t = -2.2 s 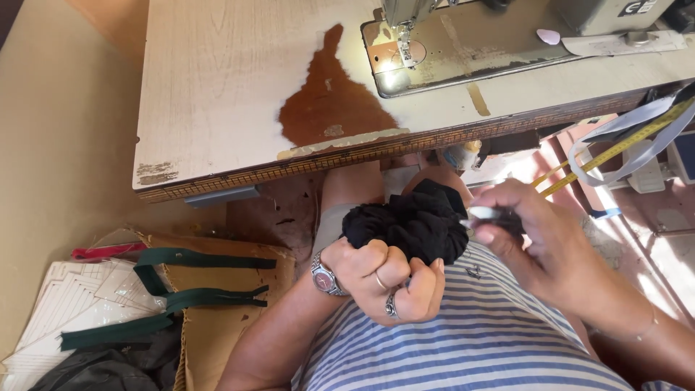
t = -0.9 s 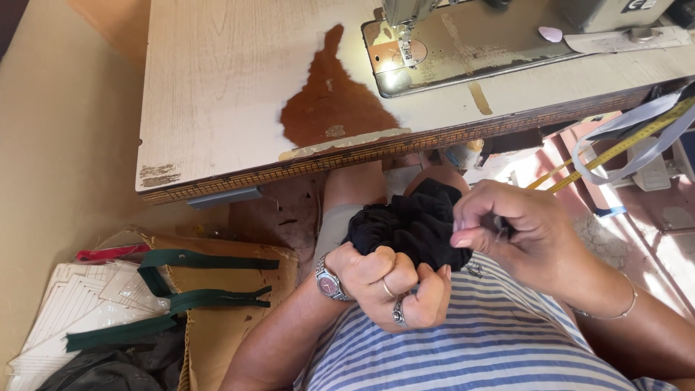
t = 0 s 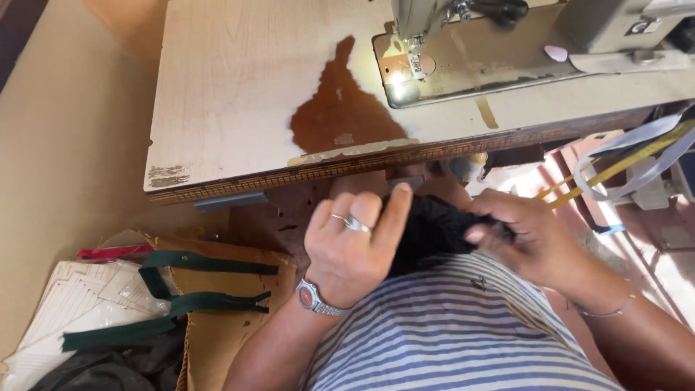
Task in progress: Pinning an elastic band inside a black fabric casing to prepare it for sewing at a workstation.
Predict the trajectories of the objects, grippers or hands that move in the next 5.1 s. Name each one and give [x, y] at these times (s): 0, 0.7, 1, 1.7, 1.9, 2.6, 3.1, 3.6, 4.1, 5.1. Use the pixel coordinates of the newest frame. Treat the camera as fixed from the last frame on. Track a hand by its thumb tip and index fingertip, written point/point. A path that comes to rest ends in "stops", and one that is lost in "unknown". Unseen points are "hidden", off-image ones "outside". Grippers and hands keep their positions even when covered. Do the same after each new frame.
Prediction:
black gathered fabric piece: [432, 230] [432, 216] [424, 217] [416, 217] [416, 215] [427, 225] [414, 224] stops
metal thread snips: [502, 231] [485, 182] [474, 221] hidden hidden [457, 262] [488, 231] [445, 263] [484, 250] [518, 234]
thin metal pin: hidden hidden hidden [439, 237] [436, 237] [412, 232] hidden hidden hidden hidden
left hand: [391, 192]/[405, 188] [416, 217]/[432, 221] [420, 221]/[424, 197] [429, 236]/[440, 226] [426, 241]/[439, 220] [411, 228]/[420, 223] [403, 231]/[418, 247] [404, 237]/[411, 253] [394, 239]/[409, 262] [399, 244]/[411, 266]
right hand: [467, 235]/[466, 229] [458, 181]/[462, 168] [448, 217]/[441, 224] [456, 229]/[451, 245] [457, 233]/[449, 245] [433, 261]/[435, 275] [472, 244]/[472, 223] [444, 259]/[449, 251] [447, 278]/[472, 236] [484, 238]/[489, 230]

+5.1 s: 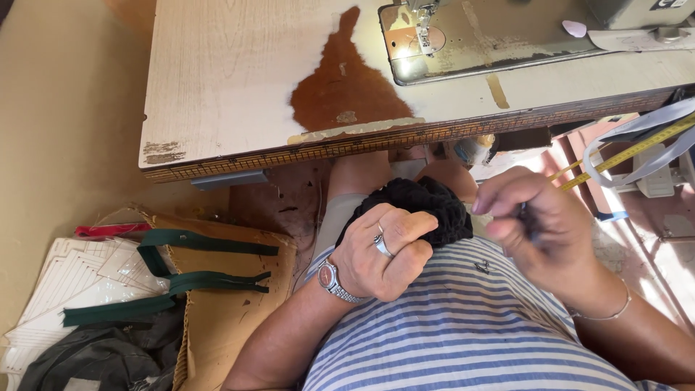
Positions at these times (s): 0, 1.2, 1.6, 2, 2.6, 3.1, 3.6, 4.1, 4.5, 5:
metal thread snips: [528, 220] [513, 237] [486, 279] [516, 259] [489, 226] [483, 227] [487, 225] [479, 237] [474, 259] [487, 224]
left hand: [402, 229]/[415, 252] [411, 243]/[415, 253] [436, 247]/[436, 257] [405, 235]/[419, 254] [409, 225]/[437, 241] [420, 233]/[436, 240] [419, 227]/[429, 243] [419, 225]/[428, 239] [416, 220]/[423, 238] [406, 230]/[421, 249]
right hand: [491, 225]/[497, 216] [464, 247]/[464, 223] [454, 246]/[451, 253] [473, 232]/[485, 238] [473, 235]/[489, 211] [465, 237]/[481, 213] [469, 233]/[491, 211] [458, 244]/[478, 221] [448, 270]/[462, 243] [467, 239]/[453, 239]

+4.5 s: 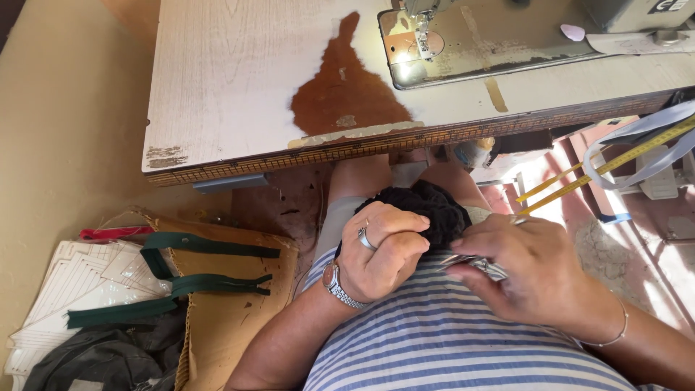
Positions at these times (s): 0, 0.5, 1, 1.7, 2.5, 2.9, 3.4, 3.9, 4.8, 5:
black gathered fabric piece: [421, 210] [428, 214] [451, 227] [448, 213] [464, 228] [441, 232] stops
metal thread snips: [472, 263] [485, 227] [529, 246] [540, 244] [554, 243] [519, 302] [518, 300] [507, 275] [503, 270] [516, 260]
left hand: [414, 224]/[421, 242] [404, 234]/[419, 252] [445, 218]/[425, 224] [368, 186]/[343, 205] [460, 244]/[464, 255] [473, 285]/[481, 291] [488, 276]/[480, 288] [467, 276]/[481, 285] [482, 277]/[459, 299] [486, 279]/[461, 301]
right hand: [447, 274]/[460, 246] [465, 243]/[452, 243] [497, 265]/[524, 256] [599, 198]/[594, 195] [510, 267]/[515, 205] [477, 290]/[480, 255] [507, 283]/[519, 274] [501, 288]/[504, 258] [499, 284]/[504, 255] [508, 277]/[513, 246]

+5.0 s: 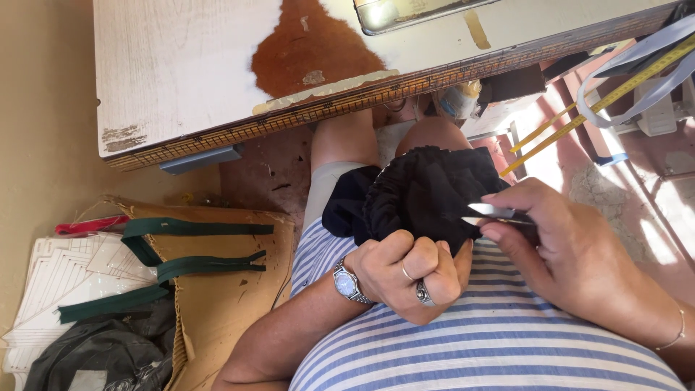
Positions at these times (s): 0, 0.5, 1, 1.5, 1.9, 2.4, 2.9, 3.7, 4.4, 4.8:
black gathered fabric piece: [421, 195] [421, 194] [424, 195] [421, 196] [422, 195] [420, 193] [424, 195] [416, 197] [418, 194] [407, 193]
metal thread snips: [500, 215] [477, 279] [500, 279] [573, 254] [515, 240] [518, 255] [530, 158] [546, 208] [564, 187] [491, 224]
left hand: [467, 238]/[442, 263] [431, 262]/[442, 264] [457, 248]/[445, 266] [469, 234]/[446, 260] [444, 255]/[459, 260] [422, 245]/[446, 249] [448, 241]/[446, 246] [446, 240]/[449, 248] [439, 235]/[448, 240] [435, 247]/[439, 254]
right hand: [493, 233]/[496, 201] [476, 246]/[466, 233] [488, 245]/[470, 235] [539, 213]/[540, 218] [465, 247]/[487, 229] [468, 242]/[479, 235] [521, 154]/[520, 148] [498, 196]/[493, 192] [529, 177]/[527, 177] [446, 236]/[463, 227]

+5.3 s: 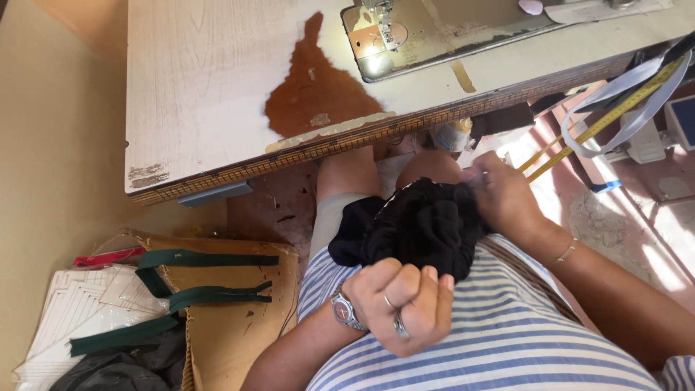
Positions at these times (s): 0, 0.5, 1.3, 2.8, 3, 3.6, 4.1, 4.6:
black gathered fabric piece: [418, 226] [408, 223] [419, 221] [417, 204] [415, 203] [422, 205] [427, 210] [408, 211]
metal thread snips: [483, 253] [484, 254] [504, 221] hidden hidden hidden [461, 252] [476, 222]
thin metal pin: hidden hidden hidden [442, 216] [440, 216] [425, 220] [412, 224] hidden
left hand: [445, 276]/[442, 284] [440, 273]/[440, 279] [386, 237]/[392, 239] [439, 233]/[443, 211] [428, 228]/[441, 211] [418, 213]/[422, 208] [413, 227]/[410, 220] [410, 213]/[417, 233]
right hand: [467, 172]/[477, 175] [450, 283]/[448, 261] [485, 223]/[484, 202] [458, 217]/[448, 236] [456, 218]/[447, 237] [445, 229]/[449, 242] [433, 250]/[446, 257] [430, 226]/[427, 216]

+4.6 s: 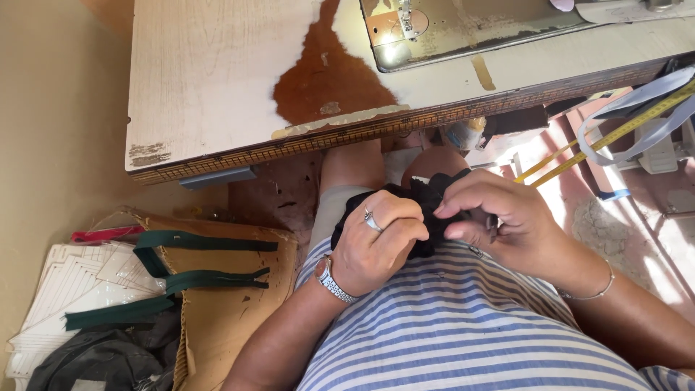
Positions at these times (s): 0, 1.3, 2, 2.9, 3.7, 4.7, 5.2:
black gathered fabric piece: [421, 209] [423, 207] [423, 208] [422, 208] [428, 197] [430, 215] [446, 210]
metal thread snips: [492, 224] [497, 245] [516, 253] [528, 227] hidden [486, 212] [505, 225]
left hand: [423, 210]/[428, 232] [429, 238]/[436, 241] [414, 239]/[430, 245] [413, 233]/[429, 244] [436, 204]/[427, 203] [413, 224]/[418, 237] [434, 220]/[429, 209]
right hand: [442, 224]/[440, 214] [461, 238]/[458, 243] [462, 262]/[474, 233] [485, 225]/[486, 228] [431, 238]/[445, 234] [459, 237]/[443, 226] [469, 211]/[495, 204]

